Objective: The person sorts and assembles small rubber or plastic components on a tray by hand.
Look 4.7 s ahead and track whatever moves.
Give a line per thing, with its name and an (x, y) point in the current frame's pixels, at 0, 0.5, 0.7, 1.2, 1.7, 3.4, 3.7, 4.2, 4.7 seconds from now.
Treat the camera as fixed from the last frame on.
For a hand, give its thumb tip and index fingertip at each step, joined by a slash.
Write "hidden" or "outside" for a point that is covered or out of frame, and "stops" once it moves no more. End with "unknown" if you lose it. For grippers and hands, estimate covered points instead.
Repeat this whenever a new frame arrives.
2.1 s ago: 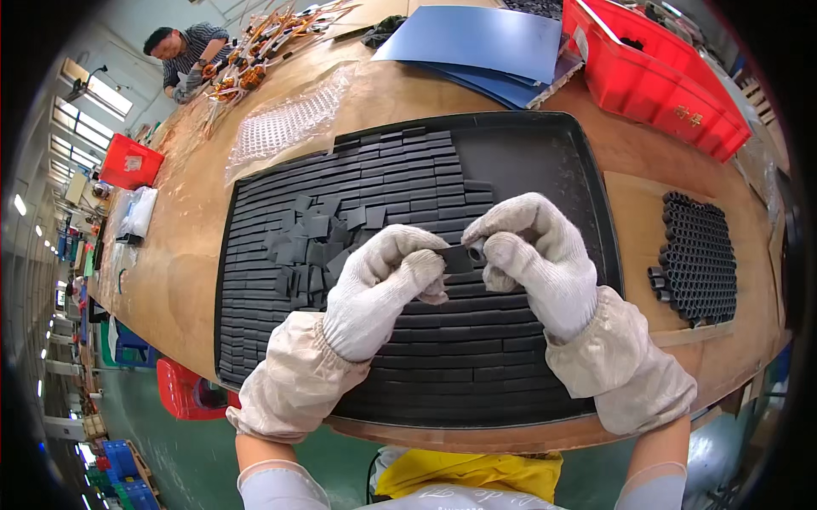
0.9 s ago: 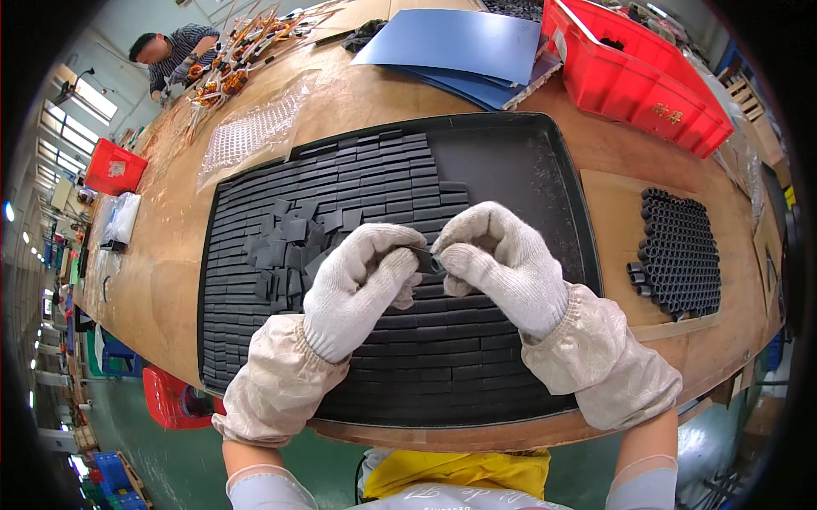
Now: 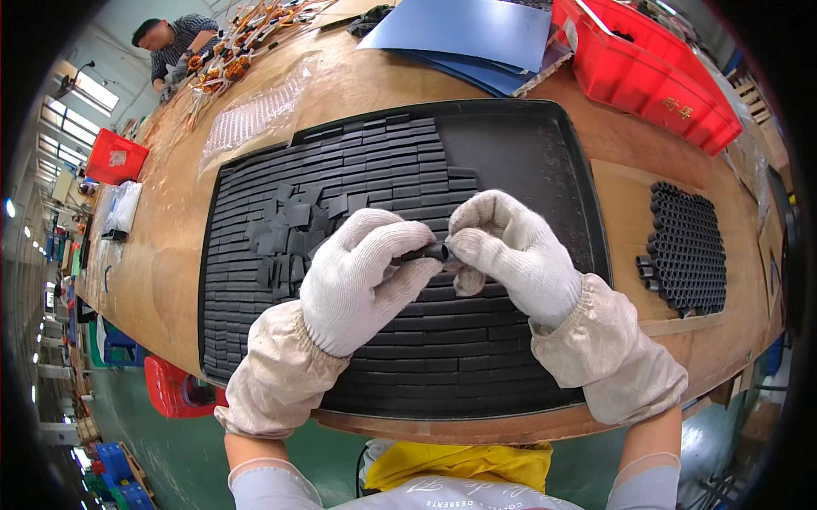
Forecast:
clear bubble wrap bag: (258, 117) (258, 117) (258, 117) (258, 117) (258, 117) (242, 119) (240, 59) hidden hidden
left hand: (430, 266)/(426, 234) (431, 252)/(440, 247) (423, 249)/(433, 246) (412, 240)/(413, 224) (411, 113)/(409, 96) (278, 125)/(265, 124) (217, 90)/(209, 96) unknown
right hand: (454, 230)/(449, 227) (464, 252)/(459, 224) (457, 260)/(448, 229) (443, 266)/(438, 234) (420, 303)/(414, 287) (413, 301)/(410, 288) (412, 283)/(407, 269) (642, 116)/(627, 68) (776, 278)/(781, 256)

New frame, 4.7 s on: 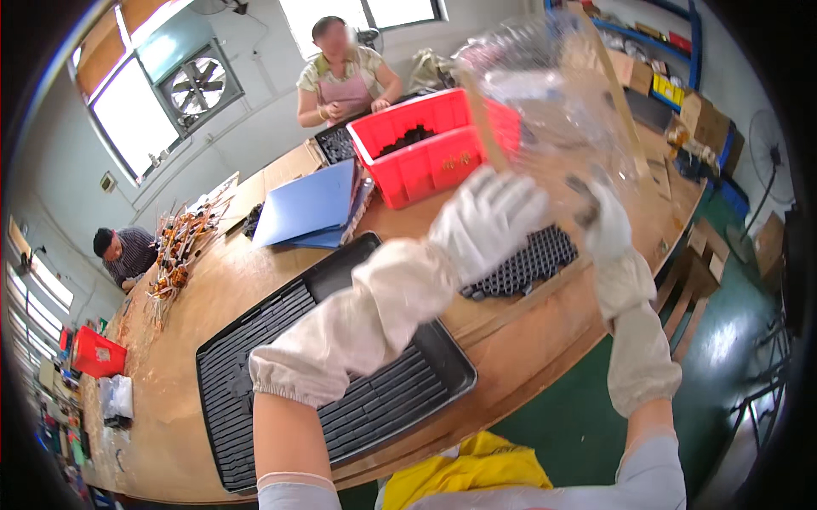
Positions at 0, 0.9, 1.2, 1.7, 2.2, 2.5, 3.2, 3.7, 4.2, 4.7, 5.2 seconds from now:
clear bubble wrap bag: (551, 89) (626, 145) (669, 162) (647, 188) (622, 125) (598, 151) (584, 152) (570, 154) (567, 156) (571, 148) (557, 146)
large red plastic bin: (431, 144) (431, 144) (431, 144) (431, 144) (431, 144) (431, 144) (431, 144) (431, 144) (441, 138) (451, 140) (436, 148)
left hand: (516, 232)/(536, 196) (311, 425)/(301, 401) (353, 429)/(351, 406) (422, 449)/(421, 419) (419, 435)/(421, 415) (417, 432)/(420, 412) (419, 432)/(424, 413) (388, 218)/(395, 190) (434, 141)/(421, 138) (454, 151)/(449, 134) (351, 336)/(360, 299)
right hand: (591, 188)/(589, 168) (644, 186)/(639, 178) (700, 176)/(707, 170) (656, 228)/(654, 202) (670, 132)/(671, 117) (634, 211)/(618, 186) (559, 189)/(563, 159) (540, 182)/(540, 174) (537, 174)/(538, 163) (541, 164)/(544, 147) (547, 161)/(545, 152)

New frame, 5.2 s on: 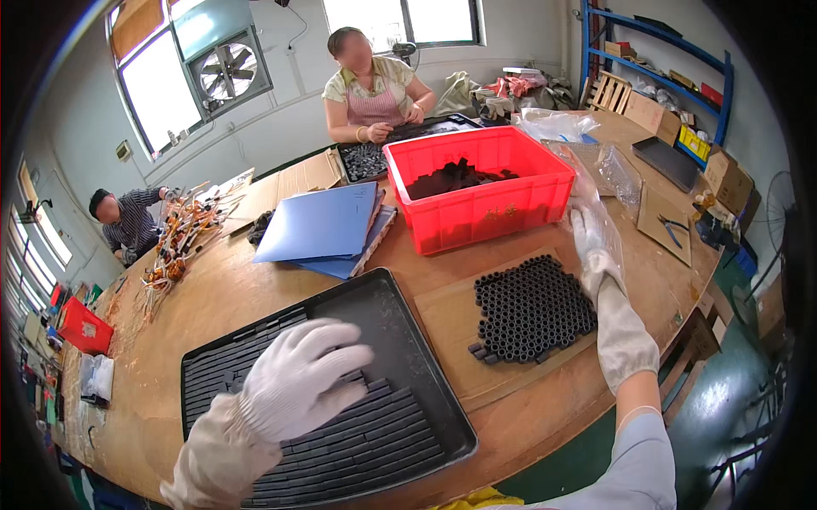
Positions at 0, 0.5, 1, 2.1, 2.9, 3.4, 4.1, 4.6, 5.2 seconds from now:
clear bubble wrap bag: (587, 198) (614, 206) (598, 200) (550, 208) stops
left hand: (354, 393)/(370, 360) (289, 455)/(288, 429) (272, 465)/(273, 445) (305, 489)/(303, 472) (368, 457)/(370, 442) (365, 402)/(364, 391) (325, 386)/(321, 373) (326, 387)/(321, 375) (308, 383)/(292, 363)
right hand: (576, 213)/(574, 202) (627, 220)/(635, 197) (577, 246)/(583, 237) (585, 310)/(583, 294) (491, 401)/(488, 390) (512, 365)/(513, 354) (514, 360)/(517, 349) (517, 354)/(521, 348) (520, 352)/(526, 349)

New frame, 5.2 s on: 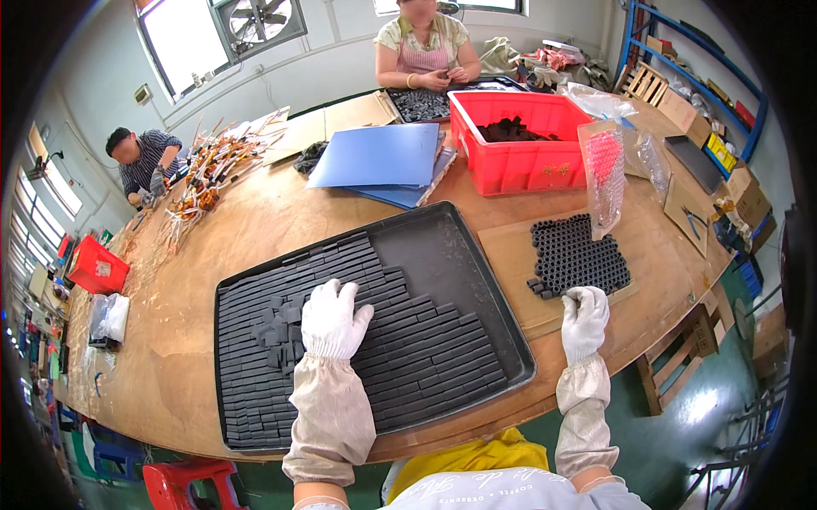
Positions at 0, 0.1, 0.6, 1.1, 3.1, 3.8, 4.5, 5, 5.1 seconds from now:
right hand: (566, 298)/(573, 295) (566, 299)/(574, 295) (572, 298)/(577, 297) (466, 365)/(460, 354) (454, 371)/(450, 358) stops

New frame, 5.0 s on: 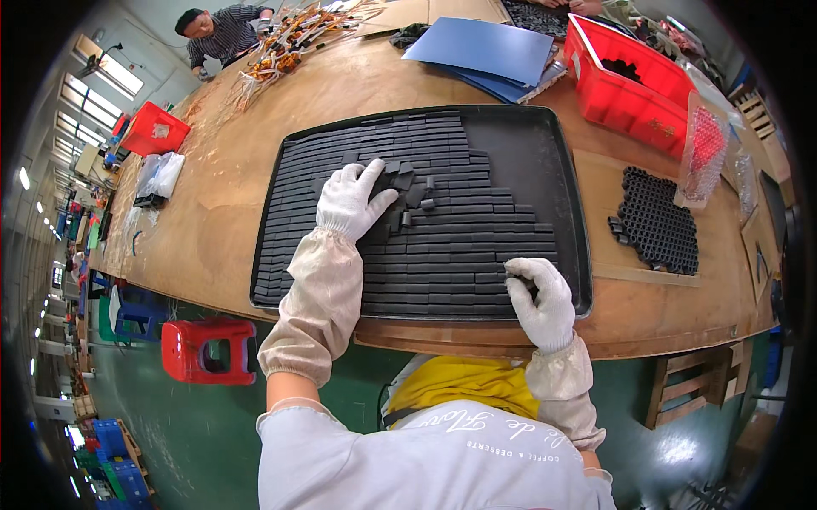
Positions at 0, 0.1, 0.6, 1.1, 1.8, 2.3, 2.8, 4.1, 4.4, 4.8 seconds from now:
bunch of flat black rubber sleeves: hidden hidden (347, 163) (307, 170) (425, 205) (497, 208) (505, 224) (500, 218) (506, 222) (497, 227)
left hand: (392, 194)/(377, 163) (387, 189)/(380, 165) (342, 152)/(347, 146) (310, 151)/(323, 143) (434, 172)/(450, 171) (502, 172)/(518, 181) (528, 230)/(511, 198) (481, 183)/(512, 192) (501, 195)/(520, 198) (508, 200)/(520, 207)
right hand: (513, 281)/(513, 267) (513, 281)/(513, 268) (513, 282)/(513, 268) (514, 282)/(513, 268) (517, 271)/(521, 258) (516, 206)/(515, 195) (511, 243)/(504, 223) (487, 280)/(487, 262) (515, 250)/(512, 236) (557, 208)/(555, 199)

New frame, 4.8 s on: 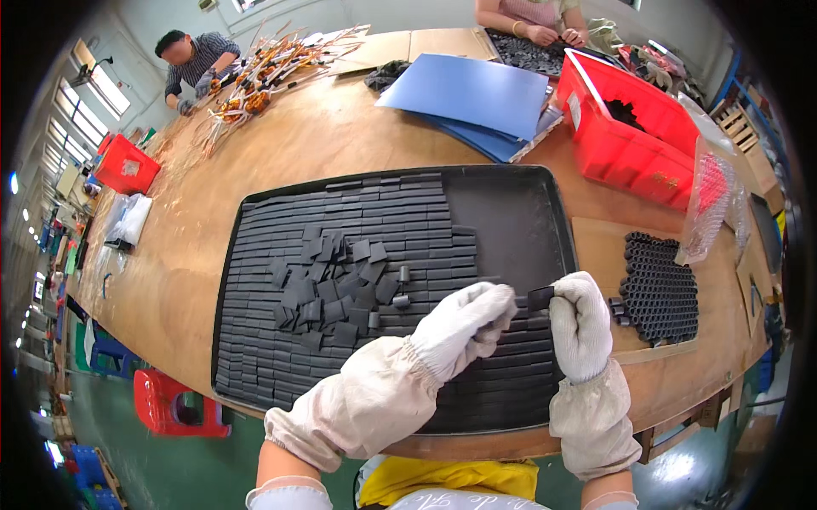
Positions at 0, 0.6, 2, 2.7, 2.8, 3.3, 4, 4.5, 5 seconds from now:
bunch of flat black rubber sleeves: (485, 326) (489, 309) (480, 311) (478, 317) (479, 320) hidden hidden hidden hidden
flat black rubber sleeve: (540, 298) (525, 301) (525, 307) (516, 309) (520, 302) (536, 267) (527, 280) hidden hidden
left hand: (500, 294)/(513, 301) (513, 311)/(513, 295) (512, 322)/(511, 305) (507, 323)/(502, 307) (504, 329)/(499, 310) (484, 259)/(487, 249) (497, 282)/(511, 284) (518, 310)/(522, 296) (518, 305)/(527, 315)
right hand: (557, 300)/(556, 293) (534, 311)/(535, 295) (538, 308)/(542, 290) (521, 322)/(523, 306) (521, 324)/(519, 310) (551, 278)/(550, 258) (539, 295)/(532, 272) (513, 331)/(516, 314) (517, 325)/(526, 313)

